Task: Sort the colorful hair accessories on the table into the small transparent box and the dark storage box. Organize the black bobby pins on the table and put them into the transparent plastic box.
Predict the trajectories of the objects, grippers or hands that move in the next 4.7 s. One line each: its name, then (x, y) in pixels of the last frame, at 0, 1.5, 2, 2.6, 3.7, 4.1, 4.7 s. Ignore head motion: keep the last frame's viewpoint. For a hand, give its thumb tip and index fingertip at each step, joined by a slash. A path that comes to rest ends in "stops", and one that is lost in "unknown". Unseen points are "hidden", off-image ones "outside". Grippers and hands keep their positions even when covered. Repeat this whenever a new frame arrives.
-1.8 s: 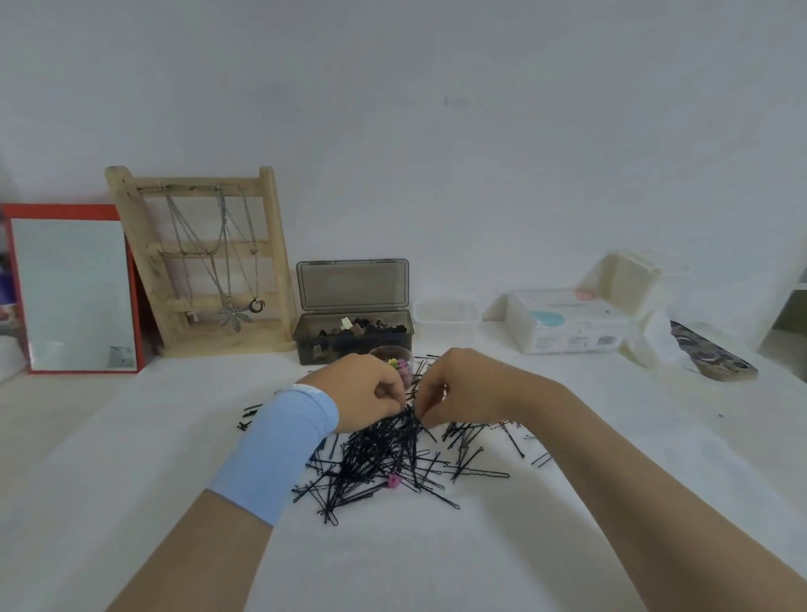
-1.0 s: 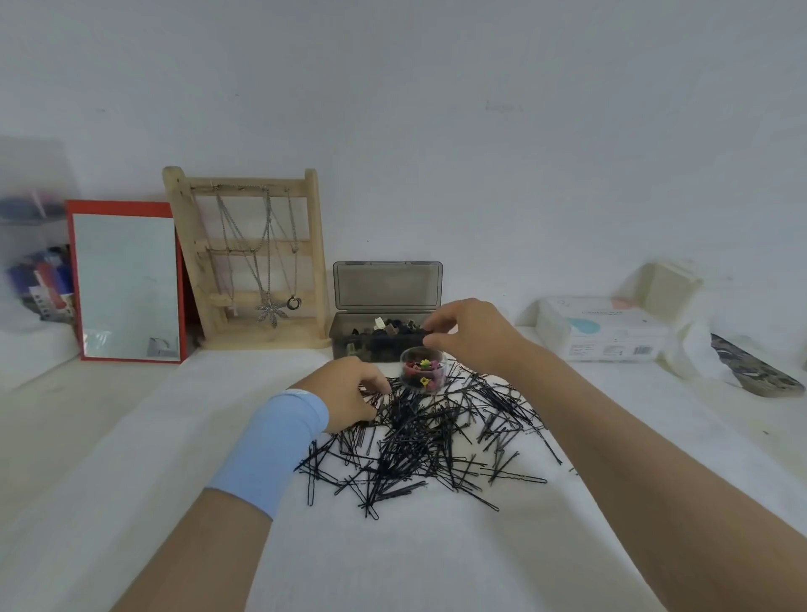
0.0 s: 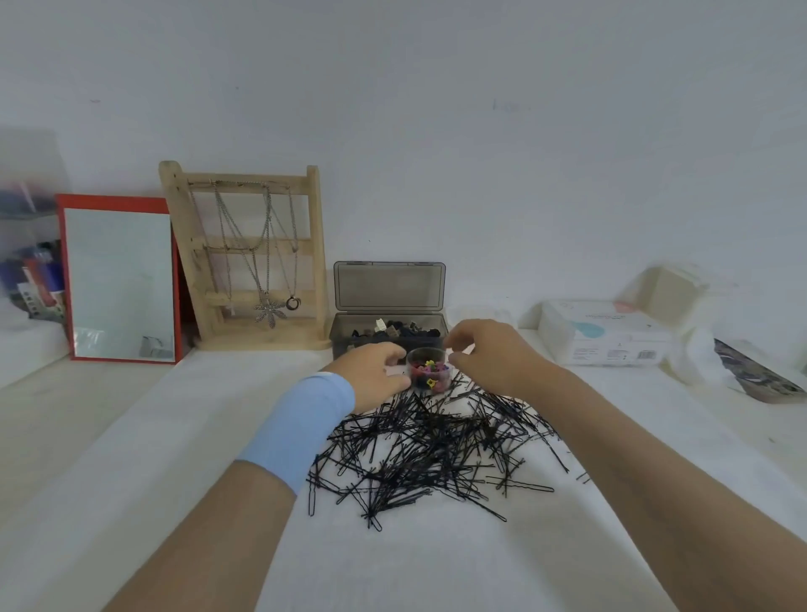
small round clear tub of colorful clips: (429, 371) (296, 369) (296, 369) (296, 369) (298, 369) (260, 374) (248, 375)
left hand: (409, 378)/(407, 349) (416, 434)/(396, 381) (468, 405)/(454, 371) (473, 379)/(463, 353) (312, 380)/(290, 339) (268, 389)/(249, 346) (397, 323)/(401, 307)
right hand: (450, 355)/(443, 346) (405, 415)/(404, 376) (494, 393)/(496, 365) (493, 323)/(482, 307) (332, 369)/(342, 354) (308, 373)/(309, 352) (472, 333)/(464, 311)

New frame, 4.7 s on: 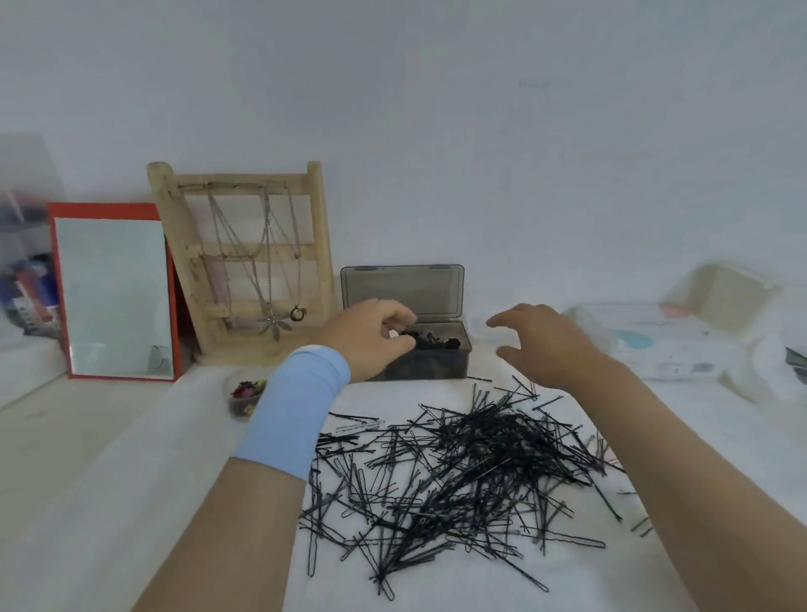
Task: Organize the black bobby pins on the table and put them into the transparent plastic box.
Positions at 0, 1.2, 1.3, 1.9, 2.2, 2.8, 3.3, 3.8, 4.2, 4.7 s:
clear plastic box with hinged lid: hidden (469, 317) (467, 319) (497, 295) (496, 292) (548, 284) (517, 322) (520, 331) (511, 329) (506, 336)
left hand: (412, 337)/(417, 319) (468, 296)/(470, 293) (466, 299)/(468, 294) (468, 304)/(467, 261) (479, 301)/(471, 263) (546, 371)/(523, 344) (540, 425)/(537, 419) (524, 410)/(511, 385) (518, 351)/(527, 343) (509, 366)/(518, 366)
right hand: (498, 345)/(488, 320) (490, 298)/(489, 293) (489, 299)/(488, 294) (540, 283)/(551, 262) (536, 270)/(547, 272) (596, 276)/(582, 299) (566, 321)/(566, 341) (555, 311)/(576, 343) (537, 343)/(538, 317) (554, 304)/(523, 318)

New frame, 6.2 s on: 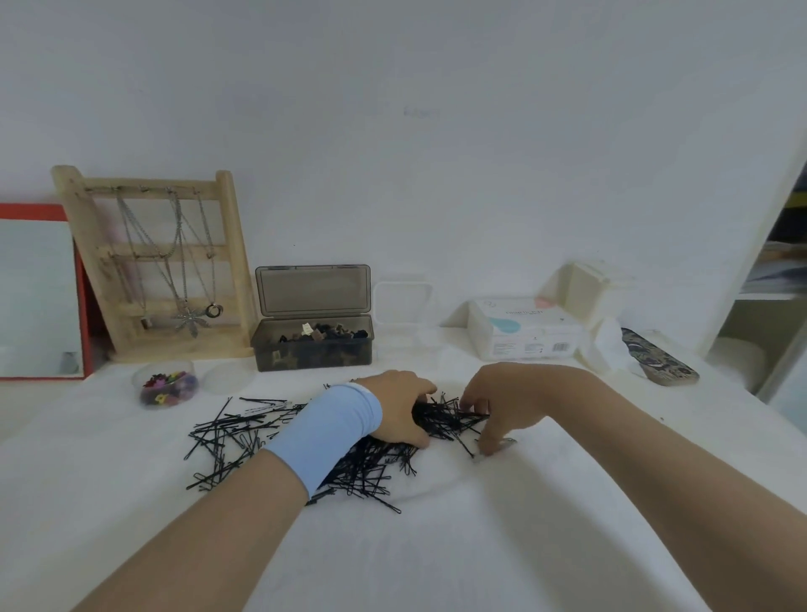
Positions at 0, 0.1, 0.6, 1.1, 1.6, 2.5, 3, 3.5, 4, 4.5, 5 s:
pile of black bobby pins: (366, 448) (368, 451) (370, 449) (361, 453) (355, 446) (347, 444) stops
bunch of black bobby pins: hidden hidden hidden hidden hidden (390, 401) (400, 367) (393, 365) (393, 370) (379, 376) (369, 367)
left hand: (438, 440)/(436, 382) (462, 455)/(439, 387) (434, 410)/(436, 384) (443, 438)/(431, 383) (413, 428)/(405, 356) (389, 415)/(379, 366) (382, 379)/(376, 368) (352, 354)/(349, 371) (358, 372)/(363, 366) (375, 333)/(380, 324) (363, 327)/(365, 327)
right hand: (479, 453)/(464, 417) (473, 455)/(463, 425) (443, 409)/(438, 403) (476, 427)/(464, 406) (417, 383)/(411, 378) (400, 411)/(400, 400) (411, 371)/(412, 382) (395, 372)/(382, 381) (370, 352)/(376, 374) (356, 363)/(363, 382) (353, 351)/(350, 366)

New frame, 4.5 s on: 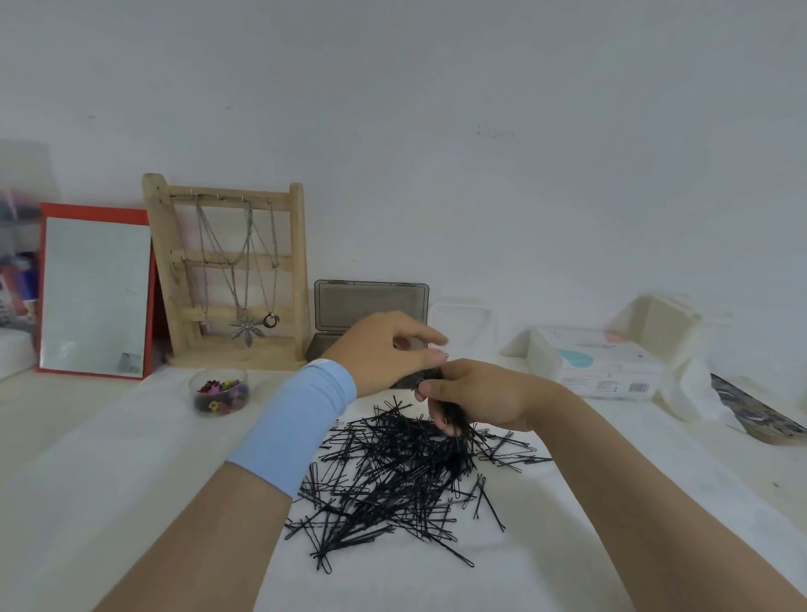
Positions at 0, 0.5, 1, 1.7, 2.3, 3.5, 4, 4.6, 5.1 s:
bunch of black bobby pins: (446, 401) (440, 391) (447, 382) (462, 392) (476, 324) (456, 353) (464, 387) stops
left hand: (445, 354)/(449, 345) (430, 346)/(433, 346) (429, 344)/(424, 346) (438, 340)/(452, 344) (423, 311)/(471, 355) (432, 333)/(442, 329) (449, 367)/(458, 358) (454, 417)/(442, 425) (459, 476)/(449, 402)
right hand: (419, 386)/(425, 407) (417, 372)/(414, 388) (433, 326)/(412, 384) (422, 368)/(422, 378) (457, 314)/(450, 309) (449, 366)/(454, 370) (478, 358)/(454, 361) (520, 458)/(485, 430) (478, 436)/(460, 413)

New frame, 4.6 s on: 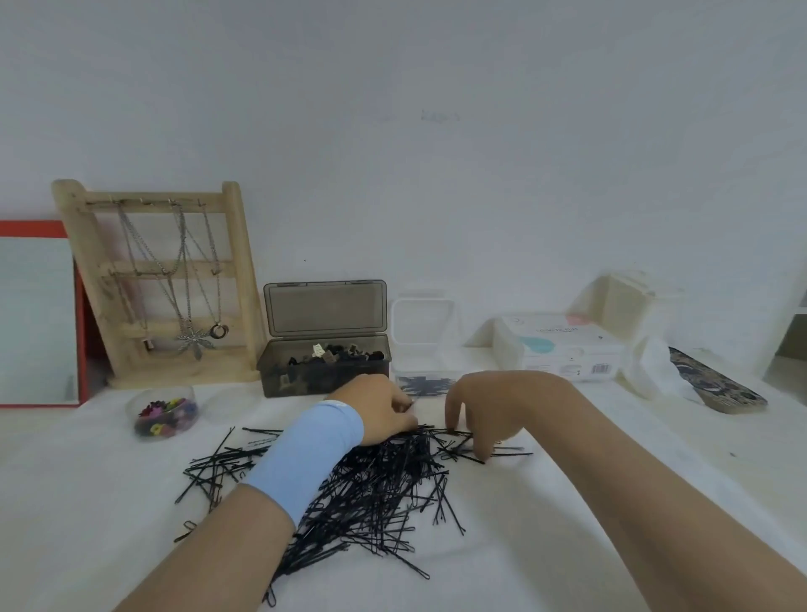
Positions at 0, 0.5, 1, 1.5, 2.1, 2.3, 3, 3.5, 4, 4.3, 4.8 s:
pile of black bobby pins: (375, 480) (357, 486) (360, 500) (352, 495) (352, 500) (353, 496) (348, 486) stops
bunch of black bobby pins: hidden hidden hidden hidden hidden hidden hidden (381, 431) (390, 424) (391, 398) (394, 380)
left hand: (415, 417)/(404, 426) (418, 481)/(410, 402) (444, 517)/(438, 422) (418, 500)/(415, 407) (433, 501)/(426, 396) (421, 470)/(424, 406) (364, 466)/(365, 394) (374, 437)/(379, 415) (380, 430)/(376, 422) (382, 416)/(377, 388) (385, 369)/(372, 401)
right hand: (483, 454)/(448, 427) (438, 435)/(420, 413) (469, 450)/(463, 449) (451, 506)/(463, 453) (423, 428)/(435, 415) (441, 507)/(480, 493) (365, 444)/(378, 406) (371, 452)/(395, 444) (383, 444)/(394, 431) (383, 413)/(400, 413) (381, 379)/(376, 398)

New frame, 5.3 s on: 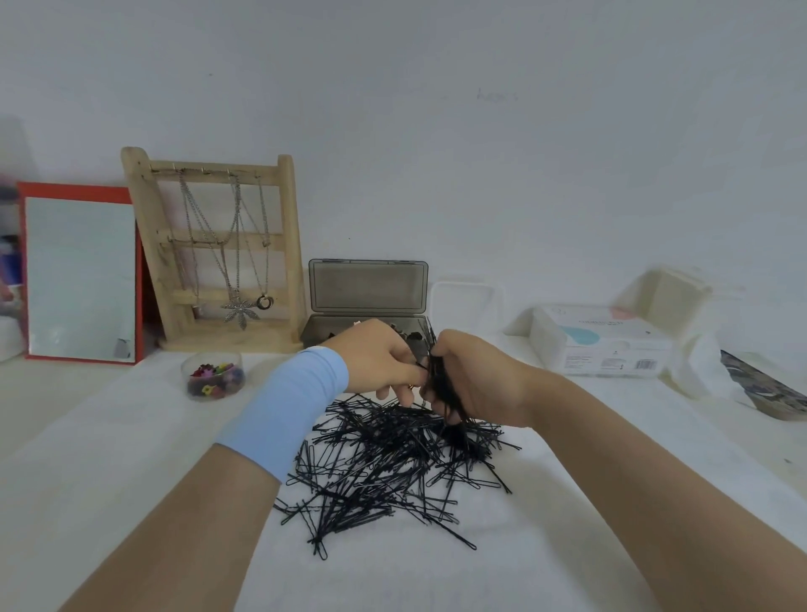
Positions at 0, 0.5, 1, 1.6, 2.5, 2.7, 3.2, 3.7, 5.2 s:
bunch of black bobby pins: (444, 385) (449, 384) (442, 383) (433, 366) (443, 352) (443, 352) (443, 366) (450, 362) (459, 334)
left hand: (429, 376)/(416, 392) (441, 338)/(446, 309) (450, 346)/(457, 342) (388, 307)/(396, 318) (419, 290)/(437, 308) (418, 313)/(440, 308) (431, 322)/(455, 321) (441, 307)/(454, 295) (412, 304)/(433, 280)
right hand: (428, 356)/(422, 380) (417, 363)/(413, 378) (411, 387)/(413, 400) (414, 367)/(417, 384) (420, 343)/(420, 351) (417, 352)/(421, 362) (418, 360)/(415, 370) (427, 346)/(432, 351) (445, 340)/(435, 328)

